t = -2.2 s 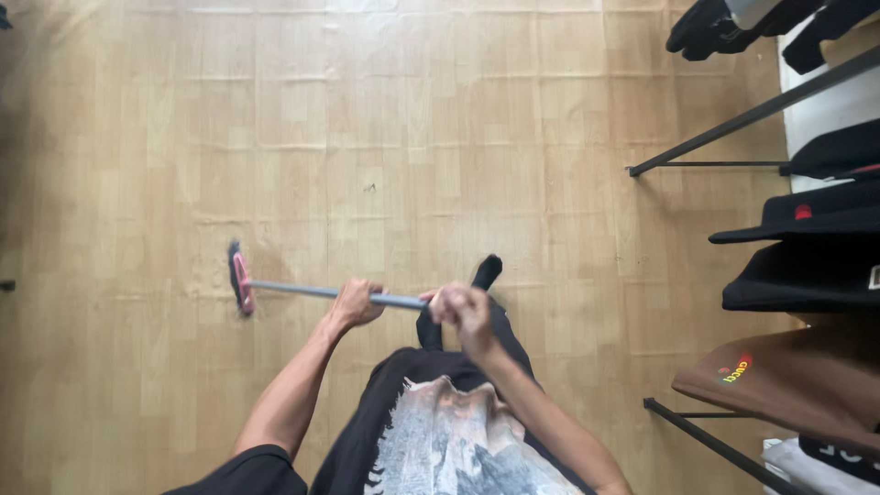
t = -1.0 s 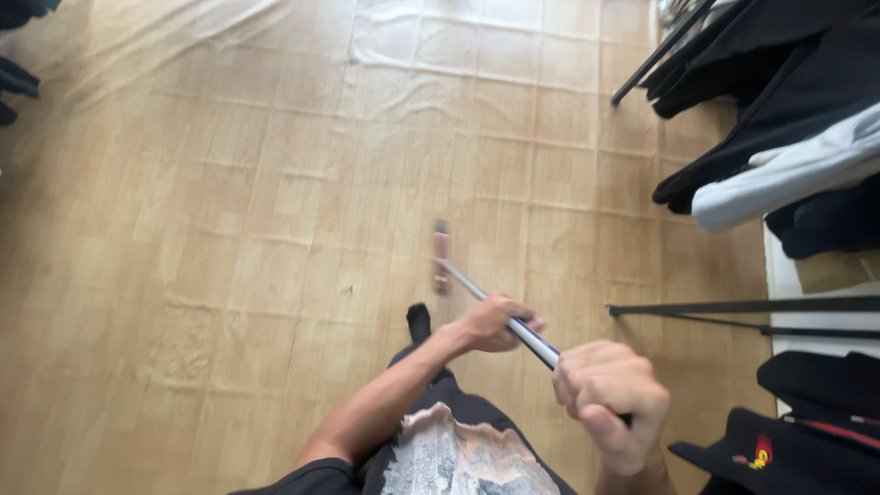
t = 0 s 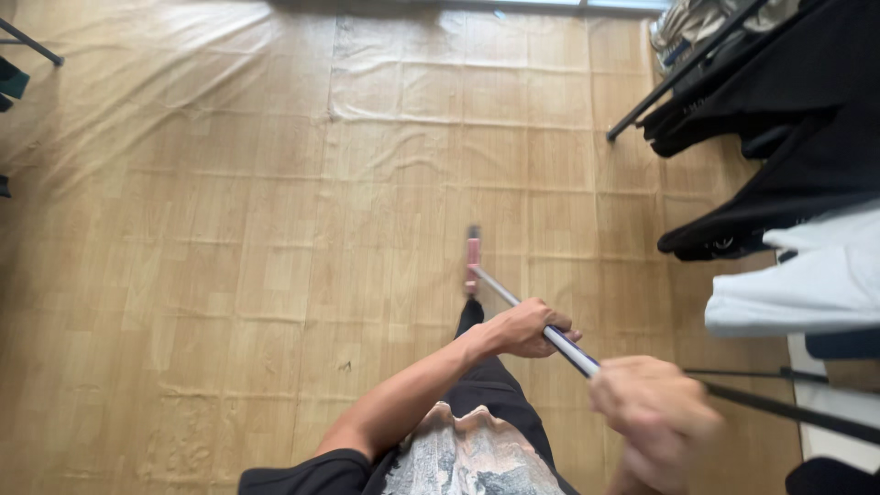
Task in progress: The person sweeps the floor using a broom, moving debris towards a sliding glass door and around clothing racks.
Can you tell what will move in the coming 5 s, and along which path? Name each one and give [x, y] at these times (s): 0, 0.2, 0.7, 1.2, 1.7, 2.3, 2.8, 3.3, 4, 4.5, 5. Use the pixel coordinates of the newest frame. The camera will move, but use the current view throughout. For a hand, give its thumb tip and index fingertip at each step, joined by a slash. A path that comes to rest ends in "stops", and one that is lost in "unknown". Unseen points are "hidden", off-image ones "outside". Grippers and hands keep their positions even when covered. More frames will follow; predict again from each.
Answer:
broom with pink head and gray handle: [509, 298] [489, 263] [460, 92] outside outside outside outside outside outside outside outside
left hand: [571, 338]/[553, 339] [532, 299]/[531, 296] [516, 112]/[502, 132] [560, 62]/[555, 64] outside outside outside outside outside outside [278, 18]/[285, 16]
right hand: [633, 403]/[630, 426] [583, 281]/[582, 312] [648, 60]/[636, 101] outside outside outside outside outside outside outside outside

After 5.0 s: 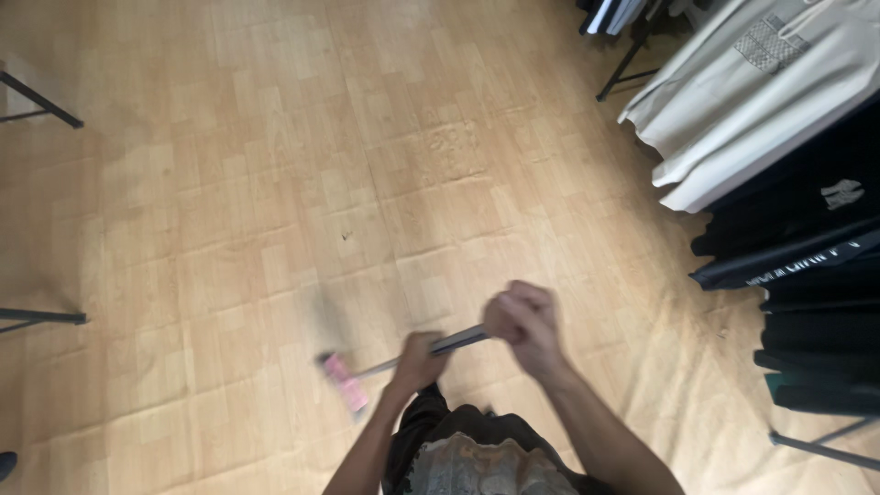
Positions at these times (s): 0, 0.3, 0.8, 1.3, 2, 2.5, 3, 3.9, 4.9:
broom with pink head and gray handle: [390, 364] [316, 364] [505, 188] [351, 247] [459, 61] [330, 129] outside outside outside
left hand: [451, 349]/[447, 354] [380, 353]/[366, 346] [530, 228]/[520, 219] [394, 244]/[389, 249] [508, 106]/[505, 107] [371, 149]/[372, 145] [446, 14]/[445, 9] outside outside
right hand: [508, 296]/[521, 320] [412, 297]/[409, 318] [453, 243]/[462, 261] [446, 184]/[451, 199] outside/[524, 10] [396, 61]/[396, 77] outside outside outside

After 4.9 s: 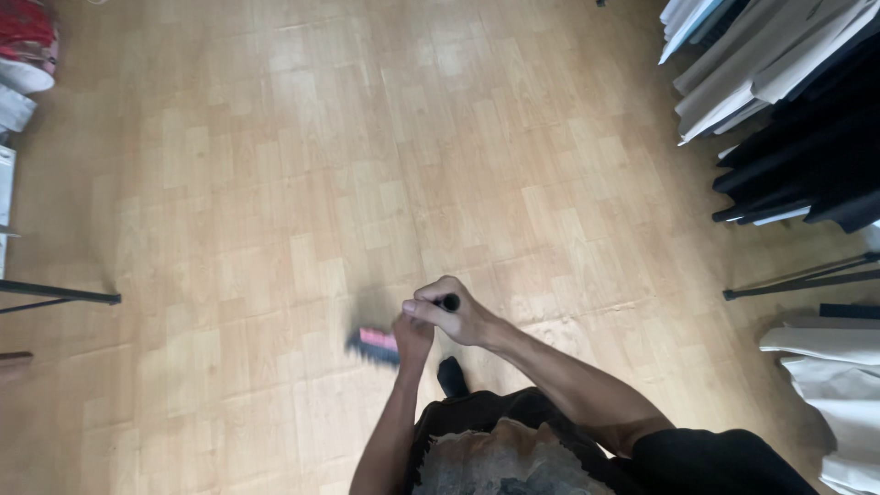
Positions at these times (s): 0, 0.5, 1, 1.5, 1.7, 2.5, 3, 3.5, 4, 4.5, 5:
broom with pink head and gray handle: [386, 341] [450, 242] [505, 226] [404, 86] [399, 189] [468, 61] [407, 113] [536, 54] [448, 27] [400, 96] outside
left hand: [427, 310]/[424, 306] [517, 245]/[510, 237] [519, 242]/[520, 244] [444, 105]/[438, 114] [423, 177]/[420, 186] [481, 96]/[479, 101] [448, 124]/[444, 133] [535, 116]/[535, 116] [470, 81]/[471, 81] [406, 133]/[402, 149] [412, 29]/[410, 35]
right hand: [415, 309]/[444, 325] [492, 201]/[519, 225] [502, 161]/[523, 184] [500, 17]/[512, 53] [435, 41]/[449, 61] outside [438, 63]/[464, 74] [501, 3]/[528, 22] [481, 8]/[506, 22] outside/[404, 6] outside

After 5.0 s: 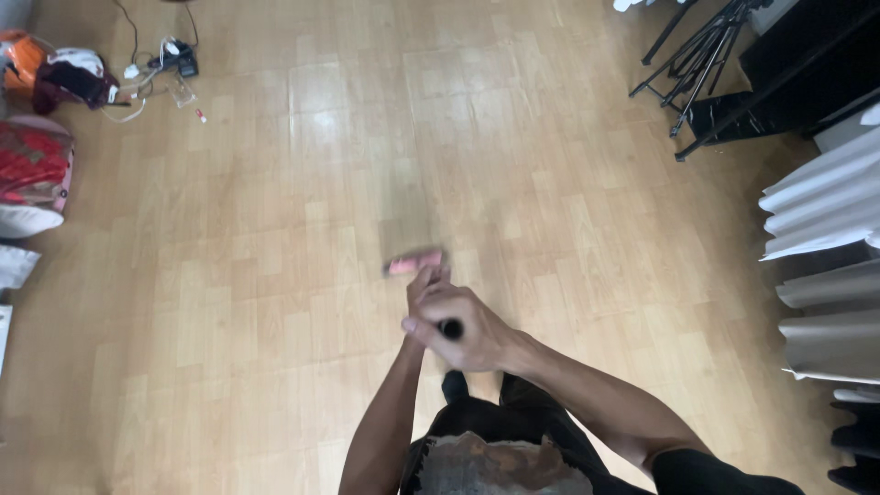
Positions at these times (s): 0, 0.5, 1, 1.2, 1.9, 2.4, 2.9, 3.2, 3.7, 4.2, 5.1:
broom with pink head and gray handle: [424, 267] [427, 335] [441, 222] [515, 227] [500, 201] [395, 328] [383, 196] [474, 252] [478, 118] [502, 179] [364, 130]
left hand: [454, 270]/[451, 271] [434, 335]/[432, 345] [462, 229]/[458, 235] [566, 261]/[554, 245] [519, 236]/[521, 235] [399, 331]/[396, 343] [420, 215]/[416, 218] [494, 265]/[494, 264] [496, 144]/[491, 148] [505, 203]/[502, 208] [381, 161]/[381, 162]
right hand: [408, 330]/[423, 347] [414, 259]/[446, 285] [445, 307]/[469, 313] [614, 280]/[640, 299] [538, 259]/[565, 279] [378, 238]/[397, 257] [361, 273]/[394, 290] [455, 170]/[481, 202] [508, 114]/[524, 135] [495, 62]/[511, 87] [337, 23]/[353, 57]

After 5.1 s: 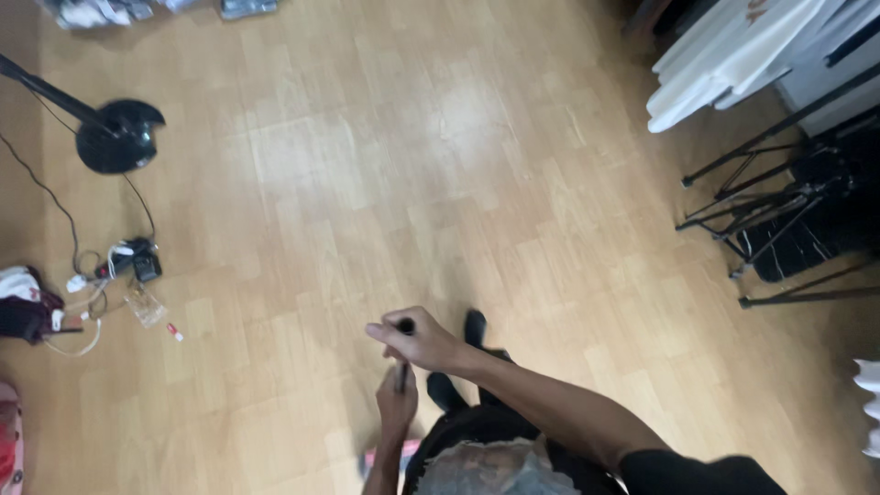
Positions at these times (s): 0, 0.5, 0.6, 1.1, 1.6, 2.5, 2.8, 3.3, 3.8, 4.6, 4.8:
broom with pink head and gray handle: [401, 381] [408, 208] [427, 230] [346, 314] [323, 233] [278, 176] [297, 244] [329, 139] [392, 203] [294, 213] [294, 141]
left hand: [413, 368]/[411, 367] [436, 216]/[434, 214] [449, 219]/[445, 217] [393, 283]/[395, 277] [349, 235]/[347, 230] [320, 181]/[317, 184] [327, 256]/[327, 255] [393, 170]/[393, 166] [455, 227]/[451, 226] [325, 226]/[327, 225] [333, 160]/[336, 153]
right hand: [370, 323]/[392, 349] [377, 301]/[420, 306] [423, 263]/[440, 279] [356, 238]/[376, 262] [307, 173]/[344, 204] [257, 91]/[286, 129] [250, 163]/[273, 187] [333, 145]/[367, 166] [405, 165]/[419, 185] [255, 138]/[273, 164] [236, 121]/[272, 140]

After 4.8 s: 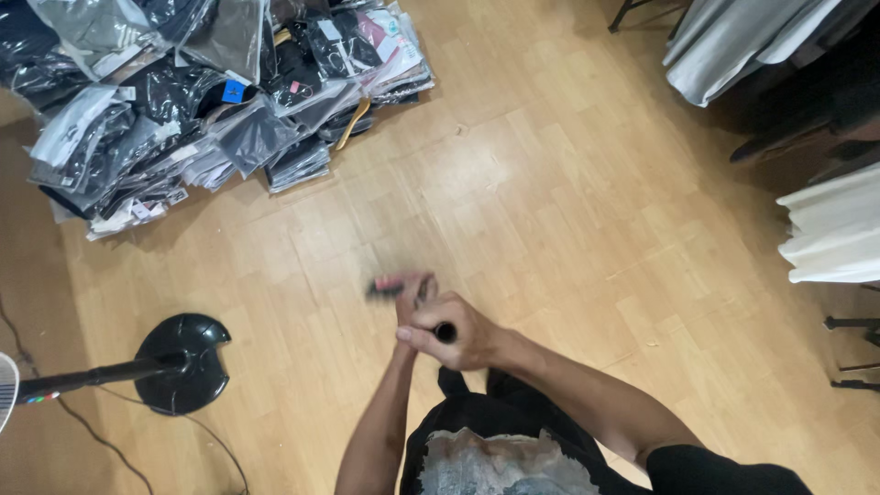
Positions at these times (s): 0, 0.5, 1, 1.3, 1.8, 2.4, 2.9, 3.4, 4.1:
broom with pink head and gray handle: [419, 298] [593, 312] [513, 228] [586, 247] [562, 274] [600, 273] [628, 169] [733, 323] [764, 214]
left hand: [437, 286]/[435, 276] [605, 320]/[597, 301] [533, 256]/[535, 251] [617, 270]/[628, 265] [558, 283]/[559, 282] [601, 293]/[609, 290] [651, 206]/[651, 204] [740, 322]/[737, 324] [741, 242]/[752, 237]
right hand: [404, 335]/[444, 345] [611, 272]/[612, 303] [585, 293]/[605, 309] [756, 291]/[778, 319] [617, 285]/[628, 313] [646, 220]/[638, 250] [777, 248]/[782, 277] [725, 233]/[746, 255] outside

